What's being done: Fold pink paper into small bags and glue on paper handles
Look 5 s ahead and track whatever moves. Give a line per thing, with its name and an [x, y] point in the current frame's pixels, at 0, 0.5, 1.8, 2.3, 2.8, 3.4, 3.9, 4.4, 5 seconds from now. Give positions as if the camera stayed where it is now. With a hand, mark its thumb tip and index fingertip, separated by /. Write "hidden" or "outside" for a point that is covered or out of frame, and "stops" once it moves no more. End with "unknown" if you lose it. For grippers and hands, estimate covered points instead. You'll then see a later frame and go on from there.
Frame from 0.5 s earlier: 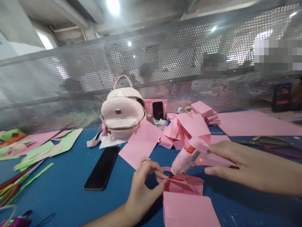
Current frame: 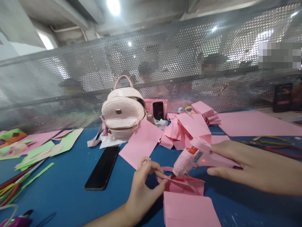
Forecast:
pink hot glue gun: [200, 154] [202, 155] [205, 151] [204, 151] [204, 152] [205, 153] [207, 152] [206, 158] [205, 159]
right hand: [206, 168]/[198, 158] [209, 166]/[197, 153] [212, 164]/[199, 149] [210, 163]/[200, 149] [211, 163]/[200, 150] [212, 164]/[203, 150] [211, 166]/[202, 150] [211, 170]/[203, 152] [210, 170]/[210, 164]

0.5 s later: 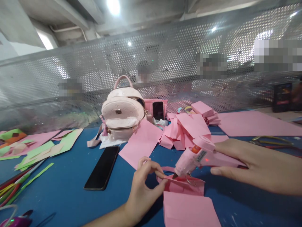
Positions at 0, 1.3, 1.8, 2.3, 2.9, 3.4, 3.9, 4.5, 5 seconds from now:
pink hot glue gun: [202, 155] [205, 151] [205, 151] [205, 152] [206, 153] [208, 152] [207, 157] [206, 159] hidden
right hand: [210, 166]/[197, 153] [212, 164]/[199, 148] [211, 163]/[200, 149] [212, 163]/[201, 149] [213, 164]/[203, 149] [212, 166]/[202, 150] [212, 169]/[204, 152] [211, 170]/[211, 164] unknown

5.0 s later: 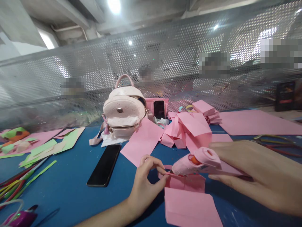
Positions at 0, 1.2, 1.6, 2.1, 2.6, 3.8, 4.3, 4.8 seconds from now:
pink hot glue gun: hidden [209, 164] [214, 164] [214, 162] [214, 160] [216, 162] [231, 158] [249, 153]

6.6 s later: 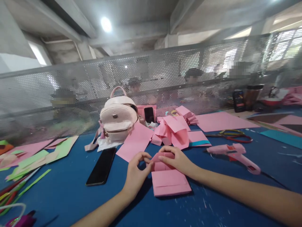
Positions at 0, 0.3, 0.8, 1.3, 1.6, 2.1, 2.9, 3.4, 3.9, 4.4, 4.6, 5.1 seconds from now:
left hand: [152, 161]/[151, 159] [154, 162]/[154, 164] [156, 162]/[157, 166] [155, 163]/[155, 167] [157, 164]/[157, 167] [156, 165]/[157, 166] [157, 166]/[158, 165] [158, 166]/[159, 165] [158, 167]/[159, 165] [158, 167]/[159, 166] [159, 167]/[159, 163] [155, 163]/[156, 166]
right hand: [158, 157]/[159, 157] [162, 158]/[163, 161] [163, 159]/[165, 163] [163, 161]/[166, 164] [163, 162]/[165, 166] [162, 162]/[165, 167] stops

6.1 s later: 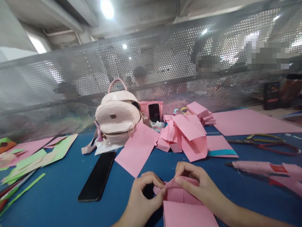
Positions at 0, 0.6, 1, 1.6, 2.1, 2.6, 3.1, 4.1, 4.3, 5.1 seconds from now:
small pink paper bag: [184, 206] [183, 207] [185, 208] [185, 210] [185, 211] [180, 207] [181, 210] [179, 213] stops
left hand: [163, 189]/[165, 194] [164, 186]/[164, 191] [166, 188]/[166, 193] [166, 188]/[166, 193] [166, 189]/[165, 194] [161, 180]/[160, 185] [163, 184]/[162, 188] [164, 189]/[165, 191] [164, 189]/[165, 192] [164, 188]/[166, 189]
right hand: [175, 176]/[180, 182] [174, 177]/[178, 181] [173, 183]/[177, 186] [173, 185]/[176, 189] [172, 186]/[176, 189] [175, 179]/[176, 180] [175, 182]/[177, 183] [170, 187]/[177, 191] [170, 188]/[177, 193] [171, 186]/[177, 190]

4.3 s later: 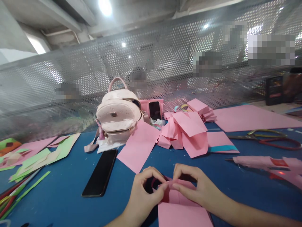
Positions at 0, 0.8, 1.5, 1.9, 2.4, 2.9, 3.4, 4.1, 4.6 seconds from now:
small pink paper bag: [180, 206] [180, 207] [182, 199] stops
left hand: [165, 184]/[166, 186] [165, 183]/[167, 184] [164, 178]/[169, 171] stops
right hand: [171, 182]/[177, 187] [172, 181]/[177, 184] [174, 171]/[179, 175] stops

